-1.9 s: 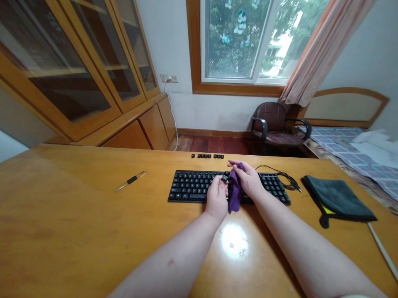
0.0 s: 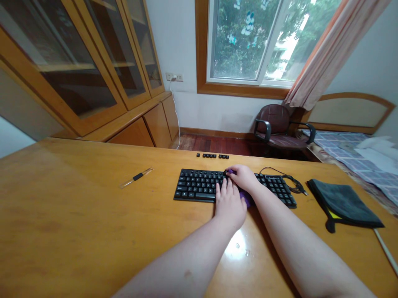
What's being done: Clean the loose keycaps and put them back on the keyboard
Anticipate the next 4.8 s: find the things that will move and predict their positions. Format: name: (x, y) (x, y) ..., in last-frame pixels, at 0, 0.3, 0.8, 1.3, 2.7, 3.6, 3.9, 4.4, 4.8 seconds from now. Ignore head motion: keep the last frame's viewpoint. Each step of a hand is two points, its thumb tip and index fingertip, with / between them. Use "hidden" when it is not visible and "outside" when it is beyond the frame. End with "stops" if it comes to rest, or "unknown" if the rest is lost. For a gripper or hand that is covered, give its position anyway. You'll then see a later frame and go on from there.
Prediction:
purple cleaning cloth: (245, 197) (245, 197) (246, 198) (244, 197) (243, 178) (229, 178) (229, 178) (226, 178) (227, 181)
black keycap: (227, 156) (227, 156) (227, 156) (227, 156) (237, 162) (221, 174) (220, 176) stops
left hand: (243, 198)/(235, 181) (243, 197)/(235, 181) (242, 197)/(234, 181) (242, 198)/(235, 182) (240, 197)/(234, 182) (219, 180)/(220, 174) (218, 178)/(218, 177) stops
right hand: (228, 173)/(225, 171) (227, 173)/(224, 171) (232, 175)/(225, 174) (231, 176)/(225, 177) (237, 162)/(237, 161) (224, 178)/(220, 173) (224, 181)/(219, 174) (229, 170)/(228, 164) (227, 170)/(224, 167)

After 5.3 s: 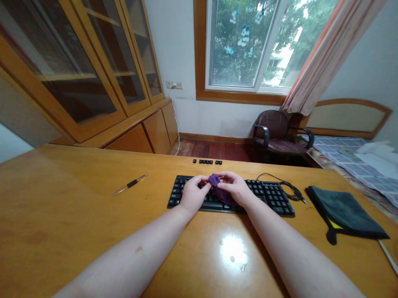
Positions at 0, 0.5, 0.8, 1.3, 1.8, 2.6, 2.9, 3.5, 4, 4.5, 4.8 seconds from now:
purple cleaning cloth: (220, 190) (224, 189) (219, 200) (213, 209) (215, 199) (217, 196) (214, 197) (212, 199) (211, 198) (215, 193) (211, 197)
right hand: (219, 187)/(216, 175) (226, 174)/(228, 177) (222, 176)/(222, 177) (215, 188)/(214, 177) (224, 179)/(222, 173) (216, 181)/(215, 182) (213, 186)/(208, 178) (215, 187)/(211, 181) (216, 184)/(211, 182) (220, 177)/(216, 179) (215, 183)/(211, 181)

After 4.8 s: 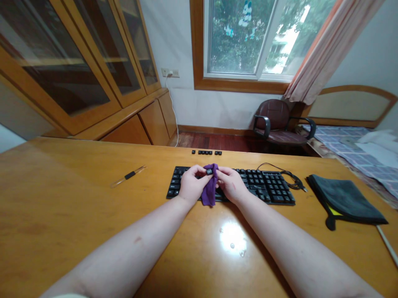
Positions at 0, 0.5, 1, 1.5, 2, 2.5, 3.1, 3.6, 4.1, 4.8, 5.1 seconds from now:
purple cleaning cloth: (210, 186) (208, 188) (209, 189) (209, 188) (217, 174) (214, 181) (217, 179) (216, 185) (227, 184) (225, 181) (227, 181)
black keycap: (209, 171) (209, 172) (208, 173) (210, 173) (212, 173) (213, 175) (212, 174) (212, 172) (211, 171) (223, 165) (220, 164)
left hand: (212, 174)/(207, 175) (210, 176)/(208, 177) (210, 176)/(207, 178) (209, 177)/(208, 178) (211, 176)/(208, 176) (211, 178)/(210, 179) (212, 176)/(209, 176) (212, 179)/(211, 180) (210, 174)/(209, 173) (216, 182)/(214, 171) (215, 182)/(213, 171)
right hand: (214, 172)/(210, 171) (211, 178)/(210, 173) (213, 176)/(212, 174) (211, 178)/(209, 172) (224, 165)/(218, 169) (215, 172)/(215, 175) (221, 166)/(218, 167) (215, 172)/(215, 176) (233, 169)/(229, 164) (224, 168)/(222, 164) (221, 165)/(218, 163)

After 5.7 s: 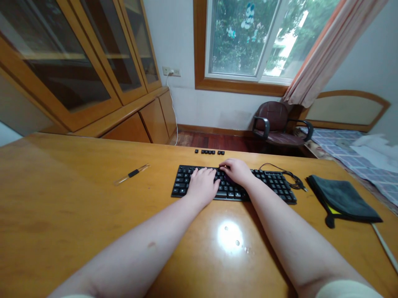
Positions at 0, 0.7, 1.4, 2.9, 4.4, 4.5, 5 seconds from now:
purple cleaning cloth: hidden hidden hidden (222, 171) (219, 174) (222, 178) (216, 177)
black keycap: (223, 153) (223, 153) (223, 152) (211, 165) stops
left hand: (218, 180)/(217, 171) (218, 180)/(217, 171) (218, 180)/(217, 171) (209, 169)/(211, 166) (209, 167)/(209, 165) (209, 167)/(208, 165) (210, 168)/(211, 166)
right hand: (221, 168)/(219, 167) (222, 171)/(220, 173) (223, 154)/(223, 152) (221, 171)/(216, 163) (226, 162)/(225, 158) (223, 164)/(219, 157) (221, 163)/(218, 153)

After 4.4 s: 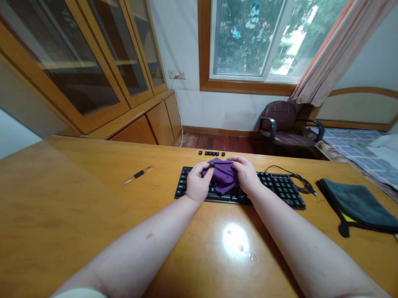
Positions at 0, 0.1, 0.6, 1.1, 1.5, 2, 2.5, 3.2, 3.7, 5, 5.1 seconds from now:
black keycap: (212, 165) (213, 165) (214, 166) (218, 168) (219, 170) (220, 171) (219, 170) (218, 169) (218, 169) (215, 166) (214, 167)
left hand: (212, 168)/(212, 166) (212, 168)/(212, 167) (213, 169)/(215, 168) (216, 171)/(219, 170) (216, 173)/(220, 172) (217, 173)/(220, 172) (217, 173)/(220, 171) (216, 173)/(218, 170) (217, 173)/(219, 170) (216, 171)/(214, 171) (215, 171)/(213, 170)
right hand: (230, 163)/(229, 159) (226, 166)/(223, 159) (225, 165)/(222, 155) (221, 172)/(221, 156) (222, 172)/(224, 163) (222, 175)/(222, 159) (222, 173)/(220, 157) (222, 173)/(220, 157) (223, 169)/(222, 158) (223, 169)/(223, 159) (220, 173)/(221, 160)

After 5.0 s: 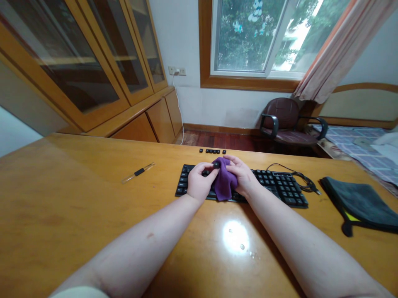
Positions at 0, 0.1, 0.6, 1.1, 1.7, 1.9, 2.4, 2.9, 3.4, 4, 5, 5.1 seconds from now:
purple cleaning cloth: (224, 179) (221, 181) (221, 182) (220, 182) (221, 178) (220, 178) (222, 180) (228, 174) (230, 185) (228, 181) hidden hidden
left hand: (217, 170)/(215, 169) (216, 169)/(214, 169) (216, 171)/(214, 173) (216, 172)/(214, 174) (216, 170)/(215, 170) (216, 171)/(217, 171) (218, 173)/(220, 172) (217, 169)/(217, 169) (216, 170)/(218, 167) (221, 178)/(218, 170) stops
right hand: (225, 167)/(224, 157) (222, 171)/(222, 158) (219, 173)/(218, 162) (221, 170)/(218, 168) (227, 164)/(220, 164) (221, 168)/(218, 164) (223, 166)/(222, 169) (234, 159)/(234, 162) (224, 169)/(220, 162) (224, 168)/(223, 167) stops

